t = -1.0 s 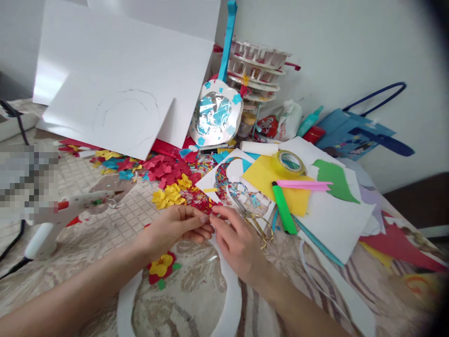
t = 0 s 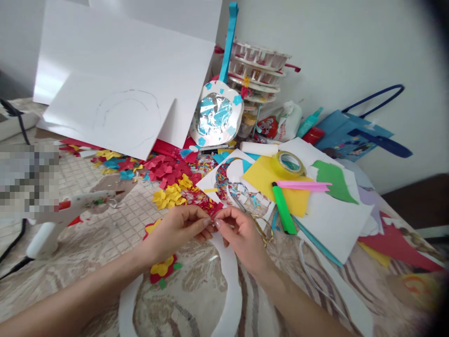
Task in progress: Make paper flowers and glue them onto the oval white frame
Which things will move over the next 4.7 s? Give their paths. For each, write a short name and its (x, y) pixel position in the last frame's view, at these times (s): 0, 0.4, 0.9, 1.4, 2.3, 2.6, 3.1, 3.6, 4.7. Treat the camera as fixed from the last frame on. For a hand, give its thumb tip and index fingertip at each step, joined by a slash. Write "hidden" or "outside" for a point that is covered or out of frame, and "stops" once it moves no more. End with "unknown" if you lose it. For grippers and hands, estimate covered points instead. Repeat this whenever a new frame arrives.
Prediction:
tiny decorative bead: (213, 222) (213, 222) (213, 220) (214, 220) (211, 219) (212, 217) (207, 220) (179, 224) (204, 207)
left hand: (213, 222)/(212, 228) (212, 222)/(212, 227) (212, 222)/(212, 227) (213, 222)/(212, 228) (213, 221)/(212, 228) (212, 219)/(211, 225) (146, 231)/(151, 227) (151, 241)/(164, 226) outside
right hand: (217, 221)/(217, 223) (217, 222)/(216, 223) (216, 221)/(216, 223) (219, 215)/(217, 222) (214, 218)/(214, 222) (216, 216)/(215, 221) (210, 221)/(209, 224) (182, 221)/(182, 226) (205, 207)/(206, 210)

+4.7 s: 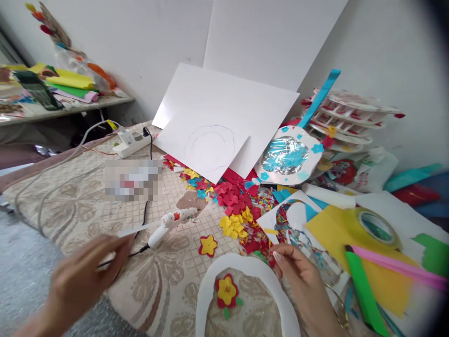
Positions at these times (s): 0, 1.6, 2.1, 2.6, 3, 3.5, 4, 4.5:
white hot glue gun: (172, 221) (170, 223) (174, 235) (179, 249) (186, 248) (190, 247) (192, 247) (189, 249)
tiny decorative bead: (273, 252) (275, 251) (253, 254) hidden hidden hidden hidden hidden
left hand: (128, 245)/(138, 234) (161, 245)/(161, 228) unknown
right hand: (276, 254)/(273, 254) (278, 254)/(276, 254) (258, 255)/(255, 258) (220, 260)/(218, 265) stops

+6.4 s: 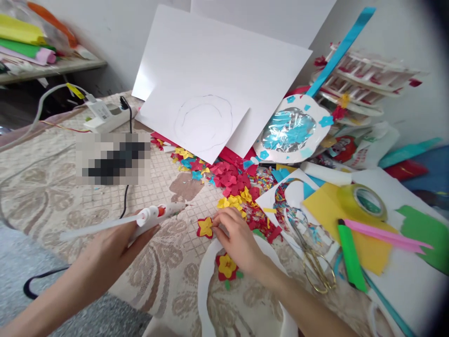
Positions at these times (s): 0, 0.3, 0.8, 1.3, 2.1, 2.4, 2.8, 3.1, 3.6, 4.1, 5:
white hot glue gun: (156, 216) (155, 205) (152, 208) (147, 215) (152, 199) stops
yellow and red paper flower without leaves: (206, 227) (204, 227) (204, 227) (204, 228) (206, 227) (206, 227) (206, 227) (206, 227) (207, 227) (209, 223) (292, 239)
tiny decorative bead: hidden hidden hidden hidden (206, 227) (206, 227) (206, 227) (206, 227) (208, 225) (209, 223) (292, 239)
left hand: (153, 232)/(132, 251) (152, 221)/(135, 237) (149, 223)/(134, 238) (150, 226)/(152, 222) (153, 215)/(140, 226) (148, 220)/(142, 206) (157, 252)/(156, 228) (197, 228)/(200, 220) (198, 226)/(197, 226) (205, 220)/(202, 213) (307, 251)/(291, 252)
right hand: (218, 227)/(214, 231) (215, 226)/(211, 230) (214, 225)/(208, 230) (212, 225)/(207, 230) (220, 226)/(215, 228) (221, 226)/(215, 228) (224, 230)/(218, 232) (221, 232)/(214, 235) (224, 236)/(216, 241) (240, 237)/(233, 229) (305, 246)/(302, 246)

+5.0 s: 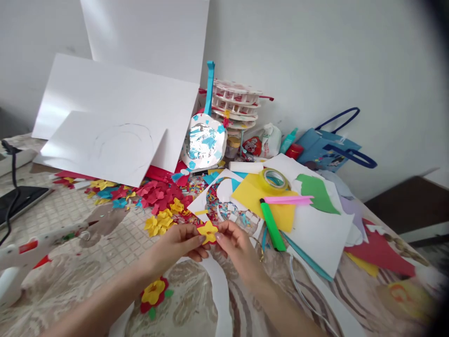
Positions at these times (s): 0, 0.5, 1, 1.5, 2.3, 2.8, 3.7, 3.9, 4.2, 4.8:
yellow and red paper flower without leaves: (208, 232) (204, 238) (204, 238) (203, 238) (203, 239) (204, 239) stops
left hand: (211, 237)/(208, 244) (208, 245)/(205, 253) (207, 246)/(204, 254) (208, 248)/(205, 256) (207, 248)/(204, 257) (206, 248)/(203, 256) (207, 249)/(204, 257) (208, 249)/(205, 257) stops
right hand: (217, 234)/(217, 235) (215, 247)/(209, 245) (213, 248)/(206, 246) (214, 248)/(206, 246) (213, 248)/(205, 246) (214, 247)/(205, 248) (217, 247)/(210, 242) (217, 246)/(211, 243) (213, 244)/(214, 237) (208, 247)/(211, 238)

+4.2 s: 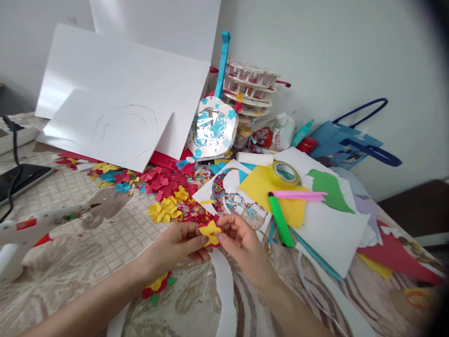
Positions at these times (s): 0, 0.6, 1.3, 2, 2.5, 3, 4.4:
right hand: (220, 234)/(220, 227) (215, 237)/(218, 228) (215, 238)/(215, 230) (214, 241)/(213, 231) (215, 239)/(215, 231) (223, 242)/(216, 237) (221, 240)/(213, 243)

